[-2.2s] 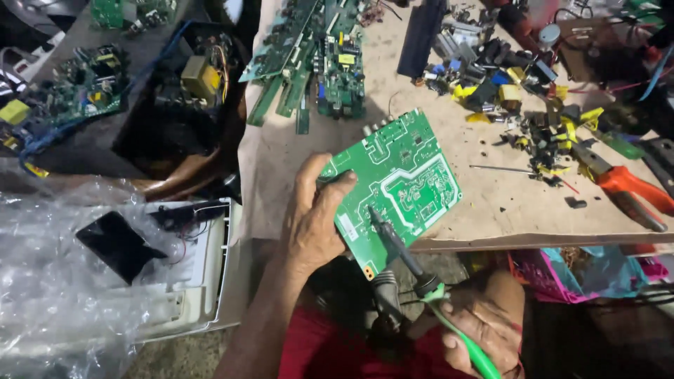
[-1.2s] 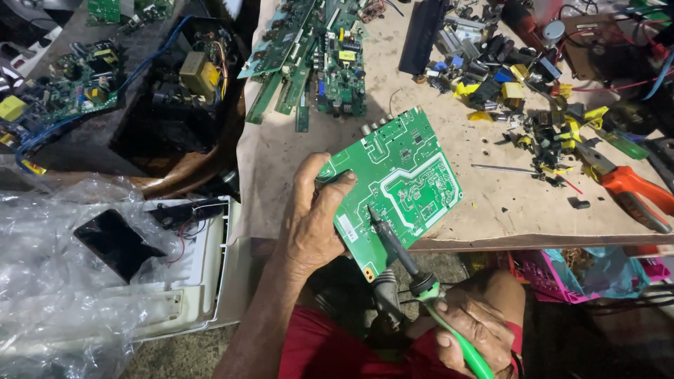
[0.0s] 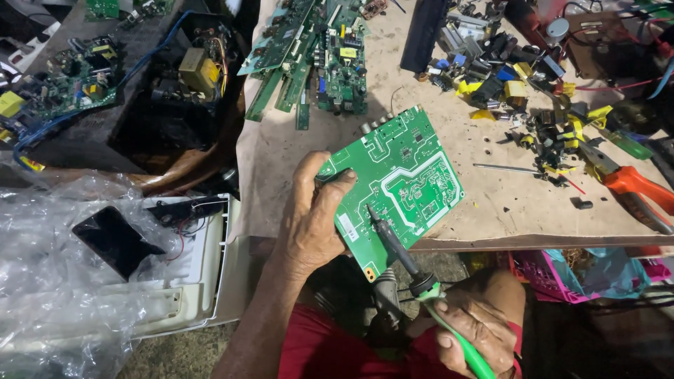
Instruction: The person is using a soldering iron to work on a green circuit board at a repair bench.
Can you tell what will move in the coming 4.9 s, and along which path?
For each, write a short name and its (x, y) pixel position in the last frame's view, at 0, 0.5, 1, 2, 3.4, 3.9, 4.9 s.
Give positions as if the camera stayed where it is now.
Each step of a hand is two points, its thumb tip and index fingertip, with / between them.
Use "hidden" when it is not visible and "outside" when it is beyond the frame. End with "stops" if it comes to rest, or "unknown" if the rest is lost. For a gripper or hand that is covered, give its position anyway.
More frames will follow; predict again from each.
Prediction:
green circuit board with white markings: (393, 191) (392, 191) (392, 189) (392, 190) (426, 178) (426, 150) (404, 191)
green-handled soldering iron: (428, 290) (426, 292) (437, 282) (435, 279) (514, 163) (541, 114) (503, 184)
left hand: (359, 209)/(354, 175) (366, 210)/(349, 177) (361, 206)/(350, 177) (353, 204)/(350, 177) (413, 180)/(347, 127) (432, 175)/(419, 155) (396, 194)/(310, 140)
right hand: (441, 332)/(440, 304) (443, 337)/(444, 310) (459, 325)/(458, 301) (463, 313)/(457, 288) (480, 202)/(505, 186) (505, 161)/(550, 140) (473, 210)/(507, 209)

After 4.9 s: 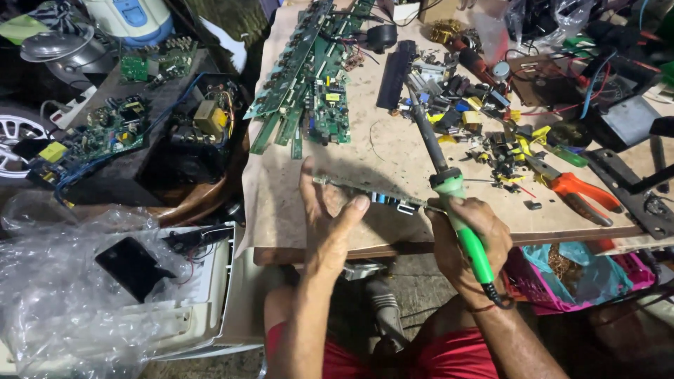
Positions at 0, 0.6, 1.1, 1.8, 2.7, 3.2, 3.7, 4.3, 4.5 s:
green circuit board with white markings: (374, 196) (356, 191) (336, 203) stops
green-handled soldering iron: (449, 185) (439, 193) (442, 284) (426, 311) (415, 307) (410, 304) (412, 306) stops
left hand: (365, 196)/(300, 162) (361, 217)/(316, 186) (357, 234)/(319, 193) (329, 223)/(327, 215) (323, 217)/(326, 217) (328, 232)/(327, 216) (321, 219)/(325, 213) (318, 213)/(323, 213) (322, 219)/(324, 211)
right hand: (431, 209)/(452, 204) (430, 227)/(448, 212) (459, 319)/(456, 299) (446, 339)/(442, 322) (428, 339)/(425, 319) (422, 337)/(419, 316) (427, 335)/(424, 315) (432, 337)/(431, 322) (431, 334)/(430, 313)

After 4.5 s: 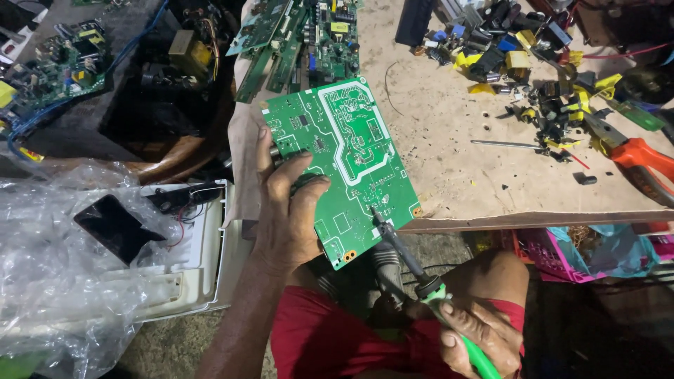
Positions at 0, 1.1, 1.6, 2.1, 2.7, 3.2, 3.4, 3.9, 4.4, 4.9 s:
green circuit board with white markings: (341, 168) (340, 170) (341, 170) (340, 171) (348, 167) (345, 168) (344, 171) (344, 172) (342, 171) (352, 131)
green-handled soldering iron: (433, 292) (431, 291) (429, 290) (429, 284) (461, 234) (448, 224) (448, 232) (446, 234) (446, 237) (430, 142)
left hand: (326, 195)/(329, 185) (331, 208)/(330, 187) (330, 201)/(329, 186) (344, 205)/(327, 183) (364, 199)/(327, 153) (345, 205)/(310, 181) (334, 228)/(325, 184) (361, 234)/(313, 186) (360, 227)/(326, 187) (366, 156)/(334, 131)
right hand: (449, 329)/(450, 305) (445, 328)/(445, 303) (447, 328)/(449, 305) (441, 305)/(451, 303) (499, 246)/(478, 228) (481, 228)/(461, 215) (478, 237)/(457, 223) (474, 245)/(455, 229) (470, 256)/(457, 236) (417, 190)/(421, 171)

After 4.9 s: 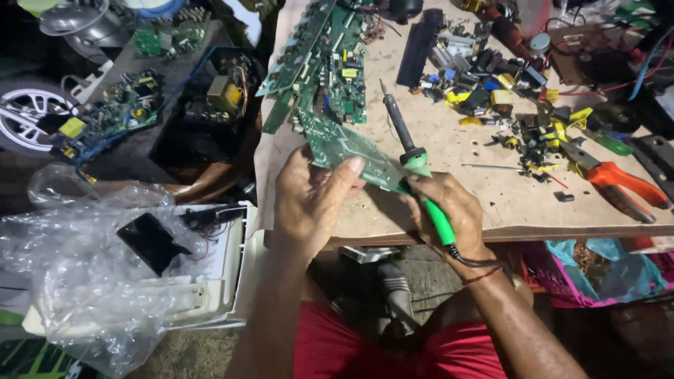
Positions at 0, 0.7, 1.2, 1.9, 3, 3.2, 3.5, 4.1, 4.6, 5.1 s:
green circuit board with white markings: (353, 153) (360, 136) (360, 144) (355, 199) (364, 212) stops
green-handled soldering iron: (416, 162) (428, 133) (426, 139) (422, 217) (456, 303) stops
left hand: (361, 169)/(338, 153) (371, 156)/(360, 139) (366, 162)/(358, 149) (359, 233)/(354, 241) (360, 260)/(363, 262) (362, 259)/(363, 260) (364, 257)/(362, 263) stops
right hand: (408, 201)/(409, 185) (417, 162)/(425, 148) (416, 166)/(424, 154) (432, 258)/(421, 237) (479, 337)/(477, 319) (481, 334)/(476, 317) (480, 337)/(477, 316) (476, 341)/(471, 319) (477, 341)/(472, 318) (475, 334)/(470, 314)

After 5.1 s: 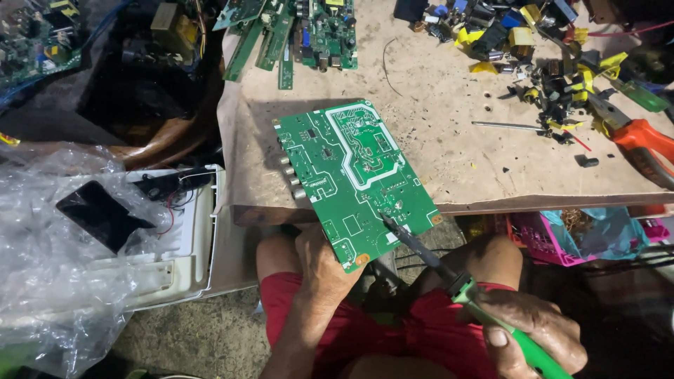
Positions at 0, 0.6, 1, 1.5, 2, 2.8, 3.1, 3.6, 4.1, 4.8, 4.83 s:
green circuit board with white markings: (356, 181) (356, 178) (355, 179) (357, 178) (355, 179) (355, 180) (355, 179) (356, 180) (352, 169) (380, 143) (380, 143)
green-handled soldering iron: (464, 290) (468, 281) (475, 270) (477, 275) (469, 274) (478, 252) (477, 252) (472, 262) (438, 206) (523, 114) (524, 112)
left hand: (358, 235)/(354, 243) (354, 237)/(352, 242) (356, 234)/(355, 243) (361, 232)/(357, 241) (355, 236)/(356, 239) (357, 236)/(355, 241) (361, 233)/(358, 245) (361, 239)/(358, 242) (358, 242)/(339, 248) (371, 249)/(356, 237) (373, 246)/(359, 236)
right hand: (493, 327)/(485, 301) (500, 325)/(489, 297) (509, 290)/(497, 274) (509, 306)/(494, 281) (502, 306)/(488, 281) (514, 270)/(503, 252) (511, 270)/(499, 256) (507, 291)/(495, 271) (421, 256)/(436, 229) (498, 163)/(514, 132) (501, 161)/(515, 131)

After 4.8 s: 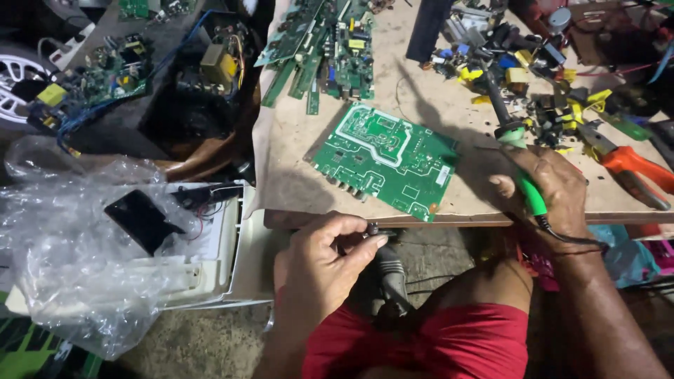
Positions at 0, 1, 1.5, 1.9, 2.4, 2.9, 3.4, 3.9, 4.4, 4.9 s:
green-handled soldering iron: (512, 136) (581, 118) (576, 116) (568, 119) (564, 120) (557, 119) stops
left hand: (381, 242)/(370, 234) (448, 111)/(449, 109) (455, 87)/(462, 77) (355, 208)/(353, 138) (357, 209)/(345, 138) (363, 211)/(344, 137) (363, 210)/(343, 139) (363, 209)/(349, 147) (364, 207)/(348, 147) (359, 207)/(343, 147)
right hand: (494, 177)/(505, 151) (578, 149)/(589, 125) (567, 147)/(578, 124) (562, 148)/(569, 128) (558, 148)/(565, 128) (553, 148)/(559, 128) stops

